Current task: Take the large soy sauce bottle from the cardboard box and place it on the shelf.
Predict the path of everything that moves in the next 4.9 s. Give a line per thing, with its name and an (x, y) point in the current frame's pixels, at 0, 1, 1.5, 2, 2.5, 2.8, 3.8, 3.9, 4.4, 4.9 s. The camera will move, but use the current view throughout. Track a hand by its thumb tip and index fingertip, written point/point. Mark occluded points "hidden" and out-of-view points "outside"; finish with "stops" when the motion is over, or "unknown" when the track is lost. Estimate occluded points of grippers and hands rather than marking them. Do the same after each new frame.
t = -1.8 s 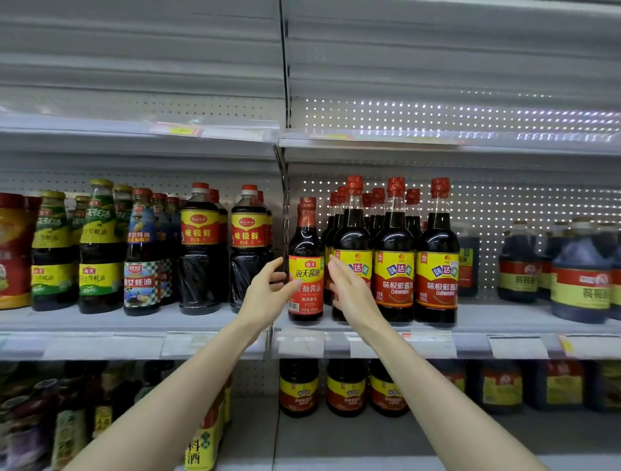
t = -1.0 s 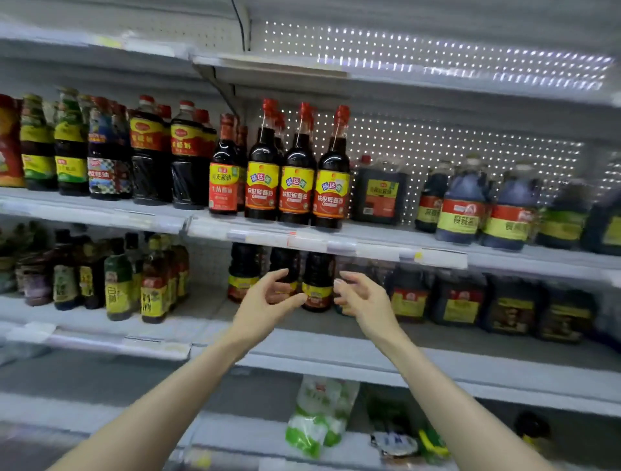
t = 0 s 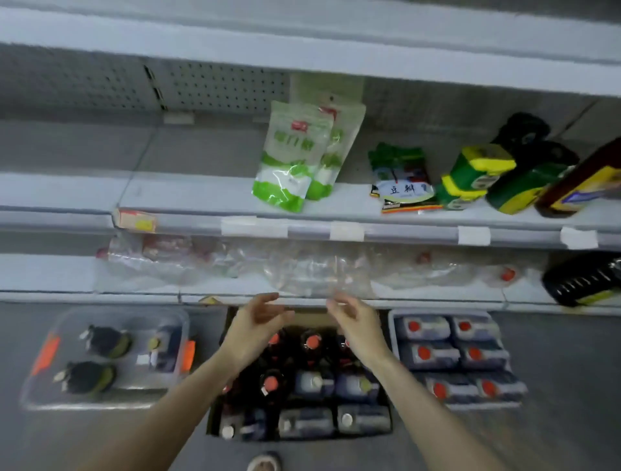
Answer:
large soy sauce bottle with red cap: (311, 349) (311, 349) (305, 338) (303, 328) (328, 289) hidden hidden hidden hidden outside
left hand: (299, 314)/(282, 296) (286, 352)/(282, 345) (287, 349)/(286, 344) (284, 340)/(284, 337) (325, 293)/(308, 248) unknown
right hand: (326, 303)/(324, 303) (309, 341)/(312, 350) (306, 326)/(303, 334) (302, 317)/(303, 322) (347, 245)/(342, 276) unknown

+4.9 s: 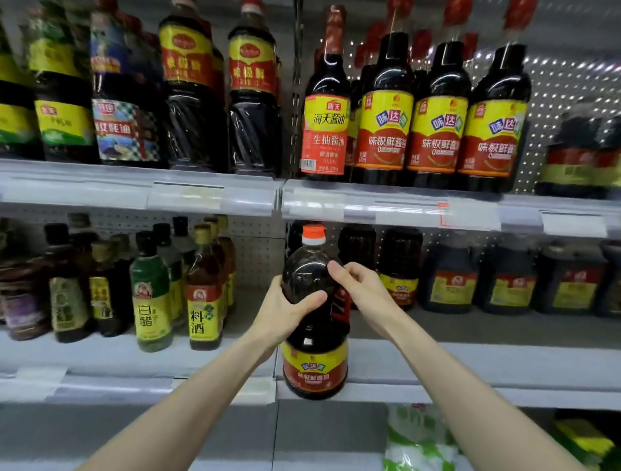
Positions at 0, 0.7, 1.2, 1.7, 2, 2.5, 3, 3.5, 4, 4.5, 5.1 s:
large soy sauce bottle with red cap: (315, 316) (313, 302) (313, 302) (313, 296) (312, 291) (313, 282) (312, 278) (311, 275) stops
left hand: (329, 293)/(314, 277) (317, 278)/(304, 263) (308, 310)/(300, 291) (305, 312)/(297, 292) (305, 305)/(293, 286) (304, 296)/(291, 280) (306, 291)/(293, 276) (304, 288)/(293, 273) (306, 307)/(295, 291) stops
right hand: (327, 264)/(332, 283) (330, 255)/(328, 257) (331, 304)/(337, 288) (331, 305)/(332, 290) (329, 299)/(333, 287) (330, 291)/(336, 278) (329, 284)/(334, 274) (328, 282)/(333, 272) (320, 295)/(331, 283) (319, 301)/(331, 290) (322, 300)/(334, 289)

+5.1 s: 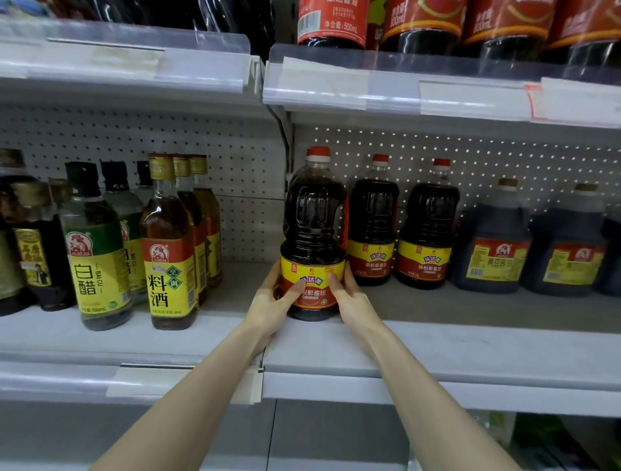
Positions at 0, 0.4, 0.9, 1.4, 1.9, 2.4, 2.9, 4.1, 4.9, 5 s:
left hand: (305, 281)/(288, 255) (303, 282)/(288, 259) (303, 283)/(285, 261) (304, 283)/(287, 263) (367, 348)/(346, 320) outside outside outside outside outside
right hand: (329, 268)/(344, 257) (327, 275)/(341, 262) (327, 272)/(339, 260) (333, 273)/(344, 258) (417, 331)/(414, 321) outside outside outside outside outside

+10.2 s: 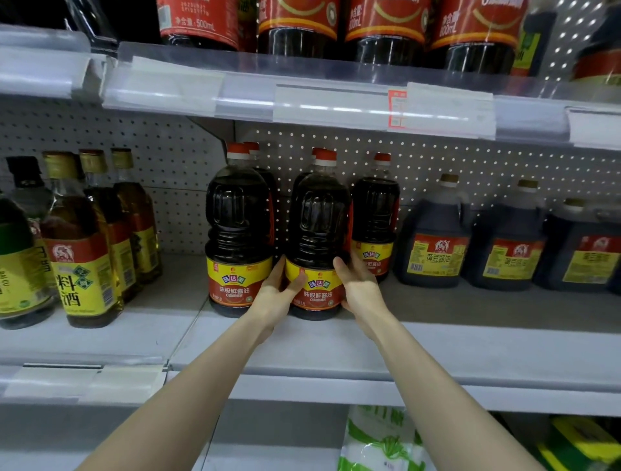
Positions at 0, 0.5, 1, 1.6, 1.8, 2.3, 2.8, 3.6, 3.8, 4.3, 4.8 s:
left hand: (306, 272)/(288, 250) (307, 284)/(289, 261) (308, 291)/(290, 265) (309, 288)/(290, 261) (309, 288)/(289, 261) (308, 288)/(289, 261) (308, 289)/(289, 262) (391, 454)/(362, 415) outside outside outside
right hand: (336, 255)/(347, 241) (330, 264)/(342, 252) (328, 273)/(339, 261) (334, 277)/(347, 262) (335, 277)/(347, 262) (336, 276)/(349, 261) (337, 277)/(349, 262) (438, 425)/(430, 404) outside outside outside

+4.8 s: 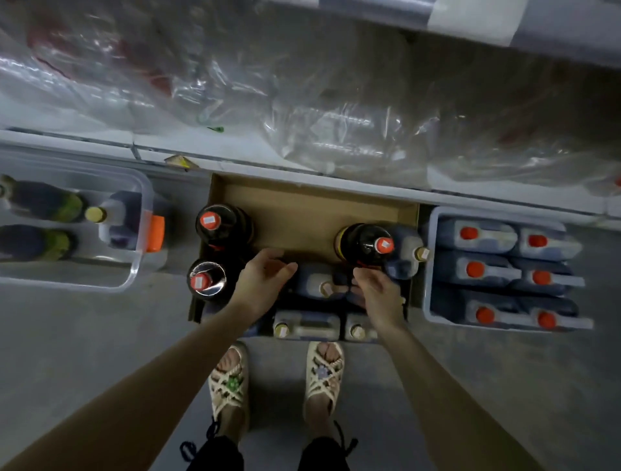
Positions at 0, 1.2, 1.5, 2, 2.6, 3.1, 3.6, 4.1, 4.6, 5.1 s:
large soy sauce bottle with red cap: (364, 245) (375, 236) (513, 214) hidden hidden hidden hidden hidden hidden hidden
left hand: (292, 264)/(286, 255) (330, 233)/(323, 223) (417, 197)/(376, 157) unknown
right hand: (352, 269)/(351, 271) (374, 227)/(378, 233) (516, 173)/(493, 214) unknown

